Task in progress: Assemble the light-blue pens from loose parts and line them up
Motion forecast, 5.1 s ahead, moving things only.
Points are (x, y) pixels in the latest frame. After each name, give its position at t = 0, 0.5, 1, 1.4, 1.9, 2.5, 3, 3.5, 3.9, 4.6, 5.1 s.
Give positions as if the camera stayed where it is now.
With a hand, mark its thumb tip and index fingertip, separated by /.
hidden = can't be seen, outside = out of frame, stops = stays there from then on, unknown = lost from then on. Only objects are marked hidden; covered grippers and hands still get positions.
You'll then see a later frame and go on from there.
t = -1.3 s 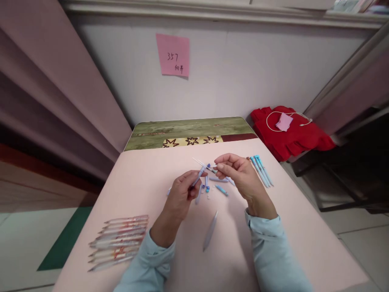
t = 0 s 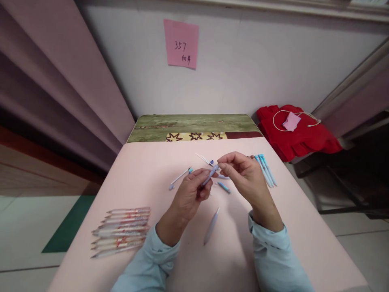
light-blue upper pen barrel: (210, 174) (208, 176) (217, 170) (217, 163) (223, 162) (224, 161) (225, 161) (232, 166) (232, 173) (236, 178) (235, 179)
left hand: (211, 172)/(216, 176) (209, 171)/(216, 176) (212, 171)/(213, 184) (210, 171)/(211, 182) (207, 169)/(212, 173) (202, 167)/(206, 164) (212, 172)/(205, 170) (215, 177)/(207, 172) (215, 182)/(208, 177) (215, 180)/(210, 177) (217, 181)/(213, 178)
right hand: (220, 164)/(219, 164) (222, 163)/(219, 162) (225, 159)/(224, 162) (232, 151)/(223, 152) (227, 155)/(224, 152) (229, 154)/(227, 157) (230, 154)/(229, 154) (223, 169)/(228, 160) (224, 176)/(226, 171) (228, 173)/(229, 180) (223, 175)/(225, 182)

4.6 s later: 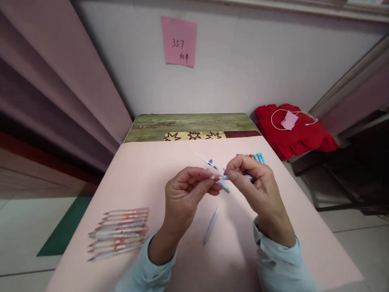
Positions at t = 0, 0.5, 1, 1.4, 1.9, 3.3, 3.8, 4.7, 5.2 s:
light-blue upper pen barrel: (235, 177) (235, 178) (236, 177) (230, 168) (225, 175) (227, 176) (225, 177) stops
left hand: (215, 179)/(210, 177) (216, 181)/(212, 178) (213, 178)/(209, 175) (215, 174)/(211, 173) (208, 172)/(204, 172) (209, 175)/(208, 173) stops
right hand: (227, 172)/(229, 179) (222, 174)/(224, 181) (223, 173)/(225, 179) (219, 171)/(219, 173) (216, 178)/(214, 177) (221, 176)/(222, 180) (220, 177)/(219, 182) stops

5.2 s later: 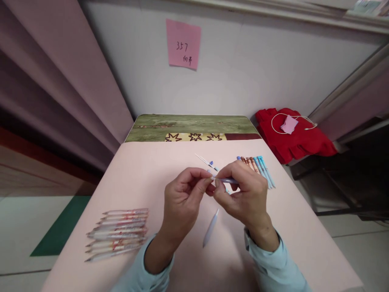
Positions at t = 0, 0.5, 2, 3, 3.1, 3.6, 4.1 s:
light-blue upper pen barrel: (227, 180) (222, 198) (221, 211) (190, 195) (195, 195) (197, 202) (201, 207)
light-blue tapered lower pen barrel: (210, 231) (210, 231) (210, 231) (210, 231) (211, 232) (225, 214) (225, 204)
white ink refill: (217, 213) (217, 213) (217, 213) (217, 213) (217, 216) (214, 214) (207, 256)
left hand: (210, 179)/(210, 179) (193, 194)/(198, 195) (225, 222)/(217, 217) (192, 190)/(194, 188) (197, 194)/(198, 189) (199, 201)/(202, 197) (205, 207)/(206, 203)
right hand: (223, 180)/(222, 185) (220, 197)/(218, 199) (223, 207)/(222, 199) (231, 219)/(222, 215) (224, 228)/(213, 220) (232, 217)/(227, 212) (224, 202)/(225, 205)

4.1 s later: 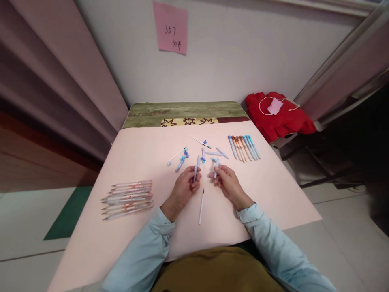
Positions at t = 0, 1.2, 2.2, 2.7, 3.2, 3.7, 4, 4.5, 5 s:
light-blue upper pen barrel: (195, 173) hidden (187, 168) (184, 170) (185, 173) (198, 179) (200, 182) (200, 179) (204, 176)
light-blue tapered lower pen barrel: (216, 170) (180, 170) (196, 175) (194, 169) (196, 170) (211, 176) (212, 179) (210, 174) (212, 178)
white ink refill: (201, 207) (180, 204) (218, 165) (220, 166) (217, 170) (226, 162) (221, 162) (211, 164) (214, 166)
left hand: (198, 172)/(199, 170) (180, 160)/(183, 166) (194, 165)/(196, 164) (190, 164)/(190, 168) (191, 164)/(190, 169) (209, 185)/(206, 187) (212, 188)/(212, 184) (210, 181)/(212, 179) (218, 180)/(214, 180)
right hand: (214, 167)/(216, 172) (186, 200)/(188, 203) (218, 165)/(220, 164) (223, 166)/(222, 166) (216, 171)/(216, 168) (228, 159)/(228, 156) (222, 161)/(230, 146) (213, 166)/(211, 160) (213, 168)/(211, 161)

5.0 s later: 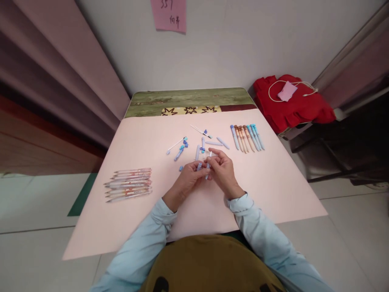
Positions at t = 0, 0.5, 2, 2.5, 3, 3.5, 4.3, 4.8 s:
light-blue upper pen barrel: (199, 166) (199, 166) (191, 166) (196, 153) (196, 153) (194, 156) stops
light-blue tapered lower pen barrel: (208, 168) (219, 170) (218, 176) (216, 166) (218, 163) (220, 166) (213, 169) (209, 165)
white ink refill: (210, 156) (222, 157) (210, 164) (212, 159) (206, 157) (205, 161) (205, 162) hidden
left hand: (213, 170)/(210, 170) (200, 163)/(202, 165) (193, 163)/(192, 164) (196, 151)/(191, 153) (194, 154)/(197, 154) (195, 154)/(197, 155) (194, 151)/(194, 155) (200, 155)/(200, 159)
right hand: (209, 158)/(209, 151) (220, 158)/(221, 154) (213, 163)/(210, 163) (211, 167)/(213, 160) (215, 163)/(214, 157) (216, 166)/(214, 161) (211, 170)/(211, 169) (212, 168)/(211, 165)

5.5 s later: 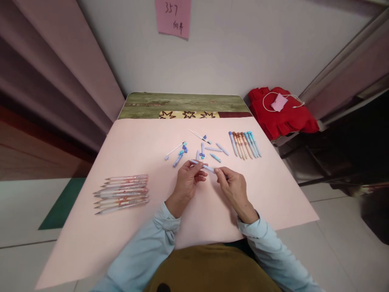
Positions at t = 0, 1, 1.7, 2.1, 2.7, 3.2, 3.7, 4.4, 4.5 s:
light-blue upper pen barrel: (197, 163) (197, 165) (199, 163) (199, 164) (205, 161) (192, 177) (197, 178) stops
light-blue tapered lower pen barrel: (210, 170) (208, 173) (210, 175) (208, 175) (207, 178) (190, 197) (196, 198) (188, 204) (188, 203)
left hand: (204, 163)/(200, 164) (203, 163)/(201, 165) (206, 164)/(204, 167) (207, 165)/(206, 171) (209, 166)/(207, 172) (191, 173)/(196, 179) (198, 178)/(201, 182) (195, 179)/(201, 180) (195, 179)/(201, 179)
right hand: (217, 170)/(214, 175) (213, 177)/(215, 180) (209, 178)/(211, 183) (209, 179)/(205, 183) (205, 181)/(206, 190) (217, 161)/(217, 166) (207, 148)/(204, 144) (225, 143)/(223, 142) (227, 146)/(224, 146)

